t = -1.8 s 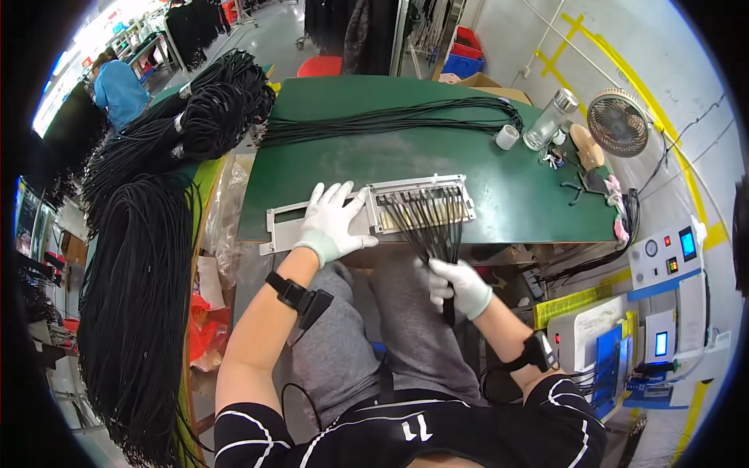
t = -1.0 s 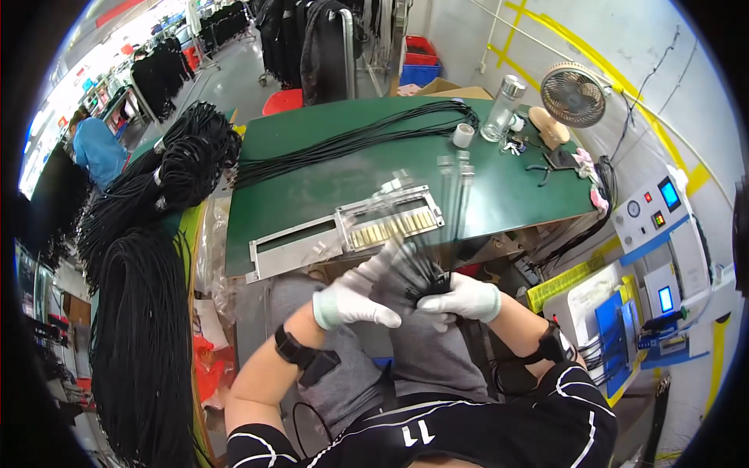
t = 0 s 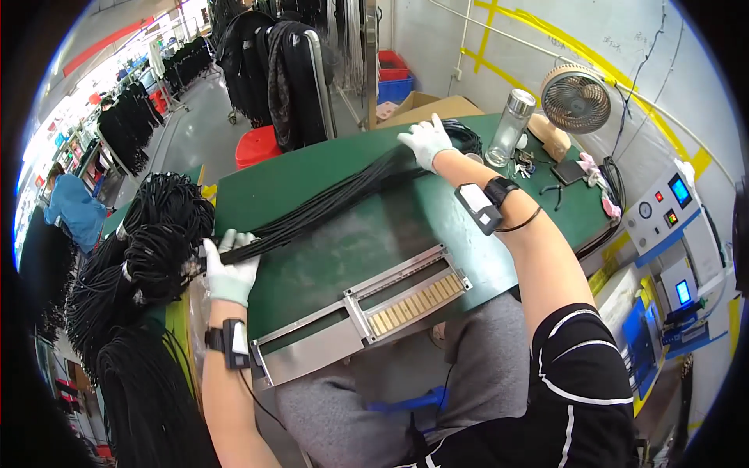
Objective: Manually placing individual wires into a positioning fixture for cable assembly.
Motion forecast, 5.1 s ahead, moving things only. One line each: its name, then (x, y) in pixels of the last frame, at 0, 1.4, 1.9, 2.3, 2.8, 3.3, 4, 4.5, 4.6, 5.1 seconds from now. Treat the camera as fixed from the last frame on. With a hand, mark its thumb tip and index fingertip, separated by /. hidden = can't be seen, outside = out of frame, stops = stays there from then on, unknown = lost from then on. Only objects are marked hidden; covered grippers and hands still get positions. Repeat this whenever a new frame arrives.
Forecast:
left hand: (208, 235)/(229, 233) (140, 365)/(118, 366) (111, 365)/(120, 368) (106, 373)/(114, 368) (108, 372)/(116, 369) (110, 369)/(118, 369) (126, 365)/(120, 371) (78, 373)/(83, 372) unknown
right hand: (416, 148)/(405, 136) (384, 294)/(373, 258) (386, 291)/(375, 256) (385, 293)/(375, 256) (386, 290)/(374, 260) (386, 287)/(374, 256) (387, 286)/(375, 257) (393, 265)/(382, 244) (379, 254)/(367, 237) (151, 451)/(156, 448)

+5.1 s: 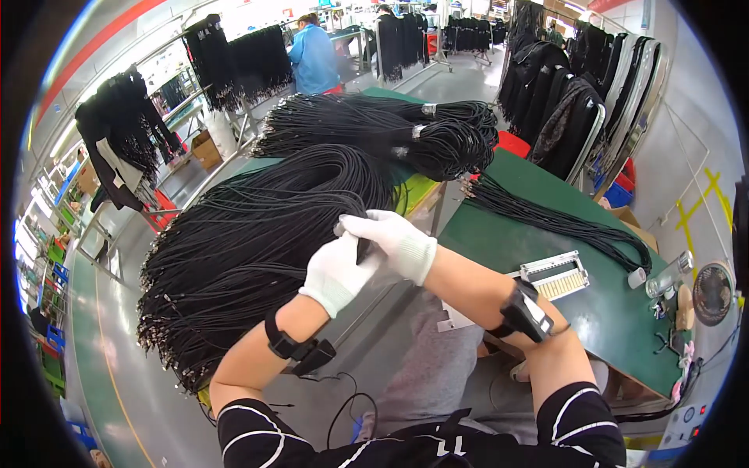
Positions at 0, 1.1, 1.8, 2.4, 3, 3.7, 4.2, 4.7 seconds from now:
metal slotted positioning fixture: (532, 281) (532, 281) (532, 281) (523, 287) (526, 297) (527, 296) stops
looped bundle of black cables: (316, 222) (394, 231) (626, 319) (632, 321) (626, 317) (623, 293) stops
left hand: (372, 246)/(353, 238) (188, 189)/(189, 180) (566, 284)/(561, 281) (521, 282)/(530, 259) (507, 300)/(508, 272) (513, 263)/(515, 255) (520, 265)/(518, 261) (516, 267)/(516, 263)
right hand: (349, 216)/(337, 221) (580, 205)/(566, 211) (667, 334)/(680, 328) (582, 302)/(586, 286) (576, 303)/(580, 290) (567, 286)/(571, 279) (553, 288)/(556, 284) (554, 299)/(558, 296)

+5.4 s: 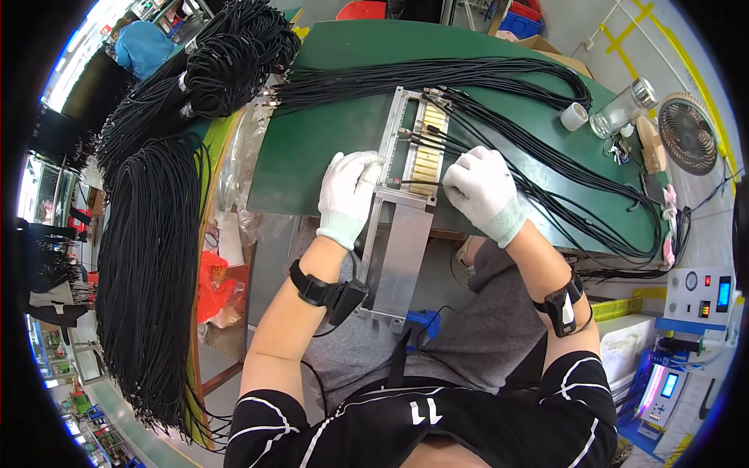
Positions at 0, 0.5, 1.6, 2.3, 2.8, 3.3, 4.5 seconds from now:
black cable with connector: hidden hidden (415, 181) (431, 181) (432, 182) (436, 191) (436, 191)
black cable with connector: hidden hidden hidden hidden hidden (448, 141) (432, 176)
left hand: (376, 166)/(380, 161) (420, 201)/(419, 183) (399, 180)/(392, 183) (377, 163)/(373, 164) (417, 192)/(414, 173) (407, 178)/(401, 165) (413, 189)/(413, 167)
right hand: (451, 187)/(451, 184) (460, 163)/(464, 156) (416, 197)/(418, 183) (439, 181)/(446, 179) (436, 182)/(440, 177) (459, 153)/(462, 145) (449, 166)/(454, 158)

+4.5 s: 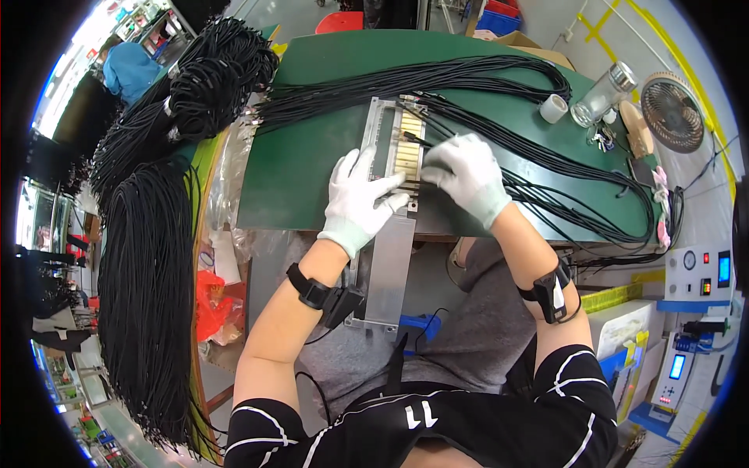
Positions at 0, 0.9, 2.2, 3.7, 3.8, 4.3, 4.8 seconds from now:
black cable with connector: hidden (407, 182) (429, 182) hidden hidden hidden hidden
left hand: (398, 196)/(396, 174) (394, 186)/(389, 185) (368, 174)/(367, 170) (366, 145)/(367, 137) (364, 145)/(369, 136) (374, 154)/(380, 144) (369, 156)/(371, 143)
right hand: (432, 170)/(436, 162) (409, 193)/(411, 179) (445, 182)/(445, 178) (508, 305)/(521, 303) (507, 301)/(519, 300) (502, 302)/(515, 299) (508, 303)/(517, 304)

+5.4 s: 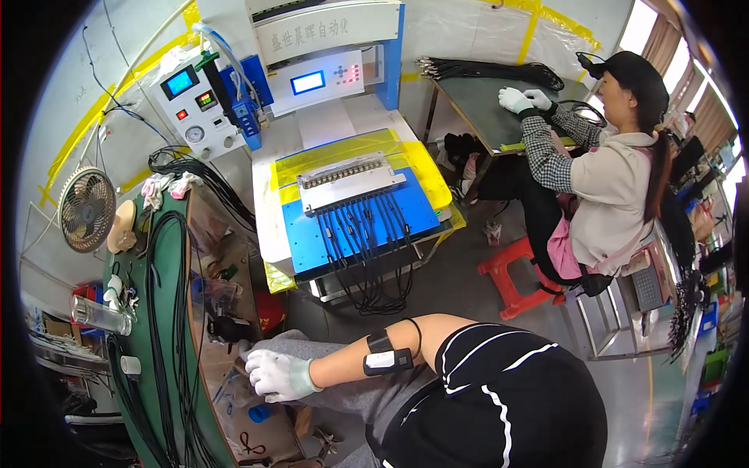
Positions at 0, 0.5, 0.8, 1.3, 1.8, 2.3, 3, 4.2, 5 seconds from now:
black cable with connector: hidden hidden hidden hidden hidden (194, 459) outside outside outside
right hand: (270, 400)/(269, 391) (271, 406)/(267, 397) (273, 403)/(270, 394) (254, 402)/(253, 396) (191, 448)/(186, 443) (194, 449)/(188, 447) (209, 462)/(206, 461) (208, 462)/(202, 460) (205, 456)/(202, 454)

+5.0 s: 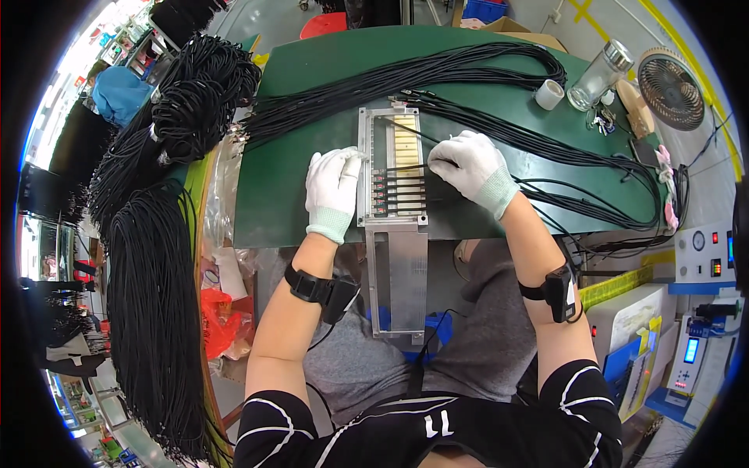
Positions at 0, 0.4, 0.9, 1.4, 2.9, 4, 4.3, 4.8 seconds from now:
black cable with connector: (424, 166) (419, 169) (423, 193) stops
black cable with connector: (419, 133) (423, 133) (424, 151) (421, 153) (423, 186) stops
left hand: (354, 159)/(358, 158) (404, 185)/(403, 167) (367, 154)/(362, 159) (372, 160)/(367, 162) (406, 187)/(409, 166) (374, 167)/(366, 168) (371, 166)/(369, 165) (410, 191)/(410, 169)
right hand: (436, 165)/(439, 161) (433, 155)/(438, 148) (441, 155)/(442, 146) (428, 161)/(432, 150) (464, 122)/(469, 113) (426, 178)/(426, 169) (444, 175)/(447, 172) (440, 175)/(443, 169)

